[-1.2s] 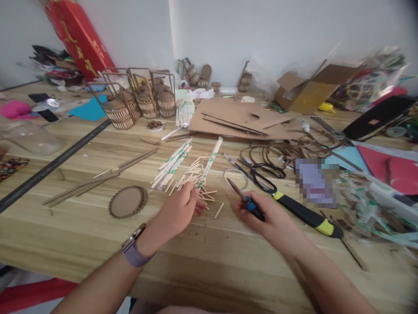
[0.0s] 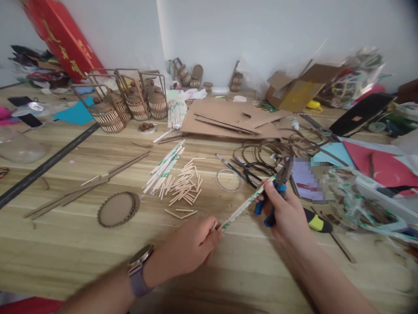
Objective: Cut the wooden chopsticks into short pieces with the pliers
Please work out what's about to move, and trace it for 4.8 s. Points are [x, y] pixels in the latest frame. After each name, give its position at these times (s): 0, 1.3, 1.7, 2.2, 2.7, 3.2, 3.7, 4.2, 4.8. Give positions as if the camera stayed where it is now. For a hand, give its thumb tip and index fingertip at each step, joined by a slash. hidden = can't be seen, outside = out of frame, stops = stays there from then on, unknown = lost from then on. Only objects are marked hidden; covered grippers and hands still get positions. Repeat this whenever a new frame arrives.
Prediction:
blue-handled pliers: [278, 189] [226, 227] [281, 242] [364, 184] [227, 229] [239, 205] [238, 199] [238, 198] [220, 213]
green-printed chopstick wrapper: [246, 205] [238, 273] [315, 295] hidden hidden hidden hidden hidden hidden
wooden chopstick: hidden hidden [198, 197] [224, 239] [233, 261] [231, 207] [226, 195] [224, 193] [209, 181]
wooden chopstick: hidden hidden [199, 201] [224, 243] [229, 261] [224, 214] stops
left hand: [224, 229]/[213, 247] [209, 199]/[209, 217] [173, 173]/[175, 182] [203, 194]/[203, 206] [208, 201]/[208, 213] [199, 195]/[202, 206] [225, 216]/[228, 225] [225, 217]/[222, 230] [217, 207]/[218, 219]
right hand: [265, 179]/[260, 185] [213, 233]/[221, 243] [269, 246]/[278, 257] [338, 184]/[362, 194] [223, 239]/[222, 242] [231, 208]/[239, 216] [221, 197]/[227, 207] [223, 198]/[225, 203] [211, 224]/[212, 204]

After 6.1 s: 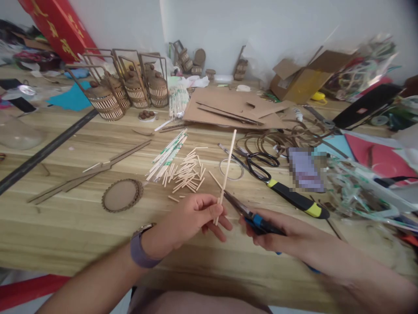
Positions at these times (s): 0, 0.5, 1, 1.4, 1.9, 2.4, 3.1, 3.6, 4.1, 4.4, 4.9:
blue-handled pliers: [253, 220] [246, 224] [243, 224] [243, 226] [242, 225] [242, 224] [243, 224] [245, 214] [232, 196] [231, 199] [253, 194]
wooden chopstick: [227, 175] [236, 190] [238, 195] [238, 198] [237, 198] [238, 195] [238, 197] [229, 171] [243, 188] [245, 194] [247, 191]
small bunch of short chopstick pieces: [217, 212] [221, 222] [222, 225] [222, 227] [222, 226] [222, 223] [222, 221] [216, 197] [217, 201] [218, 203] [220, 207]
left hand: [228, 204]/[225, 218] [234, 217]/[231, 231] [234, 223]/[232, 238] [233, 224]/[234, 239] [235, 222]/[236, 238] [235, 221]/[233, 237] [234, 216]/[231, 234] [221, 196]/[220, 210] [214, 204]/[212, 215] [212, 208]/[208, 217] [222, 205]/[217, 219]
right hand: [255, 240]/[247, 234] [248, 244]/[244, 241] [246, 247]/[238, 241] [249, 249]/[241, 246] [248, 250]/[236, 240] [246, 247]/[237, 240] [250, 250]/[237, 238] [241, 230]/[235, 224] [229, 199]/[227, 197] [230, 203]/[231, 203] [235, 197]/[240, 202]

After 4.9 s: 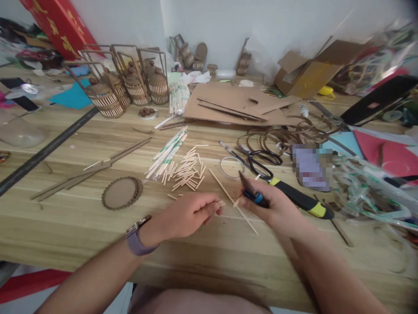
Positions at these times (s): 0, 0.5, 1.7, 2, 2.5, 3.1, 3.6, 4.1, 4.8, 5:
blue-handled pliers: [253, 194] [233, 206] [222, 206] [222, 205] [262, 227] [245, 224] stops
wooden chopstick: [248, 190] [245, 191] [220, 179] [221, 178] [226, 189] [236, 199] stops
small bunch of short chopstick pieces: [219, 206] hidden hidden hidden [217, 209] [222, 219] stops
left hand: [222, 205]/[216, 219] [229, 206]/[226, 223] [223, 200]/[224, 204] [225, 205]/[222, 207] [228, 202]/[227, 214] [233, 213]/[231, 229] [233, 215]/[231, 231] [232, 211]/[230, 229] stops
right hand: [235, 196]/[240, 202] [232, 212]/[223, 194] [215, 212]/[213, 190] [212, 213]/[214, 189] [257, 238]/[251, 240] [243, 238]/[237, 246] [245, 241]/[236, 240] [233, 237]/[230, 244] [240, 241]/[235, 233] [231, 234]/[234, 234]

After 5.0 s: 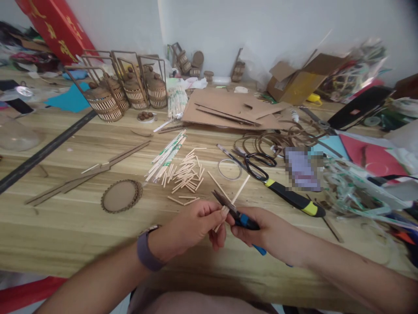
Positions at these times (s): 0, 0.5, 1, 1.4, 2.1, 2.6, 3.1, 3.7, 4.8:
blue-handled pliers: [242, 220] [256, 196] [233, 195] [229, 197] [254, 194] [232, 207] [234, 205] [224, 201] [248, 221]
wooden chopstick: [235, 200] [223, 181] [226, 197] [226, 197] [239, 202] [225, 210] [220, 209] [215, 184] [231, 200]
small bunch of short chopstick pieces: [221, 218] [212, 200] hidden hidden [215, 198] [216, 212] [217, 214] hidden [222, 216]
left hand: [235, 208]/[232, 227] [217, 195]/[217, 210] [206, 205]/[206, 211] [199, 208]/[204, 215] [227, 194]/[221, 211] [228, 208]/[224, 220] [233, 211]/[226, 222] [224, 196]/[223, 205] [234, 214]/[234, 223]
right hand: [231, 233]/[233, 233] [242, 198]/[243, 199] [228, 196]/[232, 199] [227, 198]/[230, 200] [236, 201]/[238, 202] [231, 214]/[219, 194] [226, 207]/[217, 194] [214, 210]/[215, 182] [242, 237]/[239, 234]

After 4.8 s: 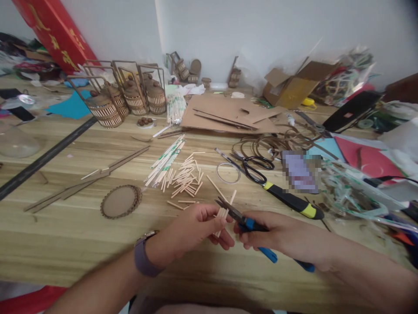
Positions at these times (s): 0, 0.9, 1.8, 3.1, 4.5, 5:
blue-handled pliers: [247, 225] [242, 224] [242, 224] [246, 182] [222, 190] [233, 187]
small bunch of short chopstick pieces: [221, 220] [221, 222] [221, 222] [210, 204] [204, 199] [201, 195]
left hand: [233, 218]/[234, 227] [235, 222]/[232, 236] [236, 215]/[232, 230] [220, 196]/[221, 212] [215, 191]/[213, 197] [212, 189]/[208, 201]
right hand: [242, 241]/[238, 238] [239, 243]/[235, 244] [237, 243]/[234, 235] [240, 188]/[242, 189] [209, 198]/[214, 193] [217, 198]/[220, 187]

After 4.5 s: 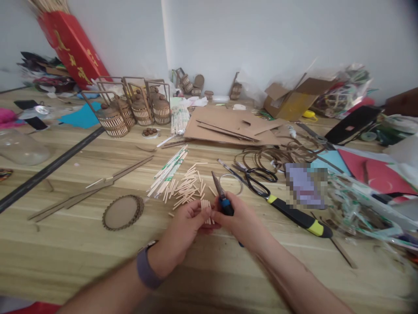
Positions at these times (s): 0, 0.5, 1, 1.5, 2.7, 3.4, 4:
blue-handled pliers: [225, 202] [235, 200] [232, 206] [246, 194] [218, 226] [245, 230] [238, 232]
wooden chopstick: [233, 218] [233, 218] [233, 218] [234, 197] [197, 173] [216, 179] [228, 202]
small bunch of short chopstick pieces: [206, 212] [204, 208] [193, 193] hidden hidden hidden hidden
left hand: [217, 204]/[216, 209] [215, 201]/[210, 214] [194, 193]/[196, 188] [231, 226]/[235, 236] [214, 202]/[215, 217] [219, 213]/[223, 227] [231, 226]/[239, 244]
right hand: [211, 211]/[216, 206] [220, 211]/[222, 199] [233, 213]/[230, 212] [231, 198]/[232, 199] [218, 222]/[211, 228] [254, 254]/[238, 239] [254, 260]/[230, 242]

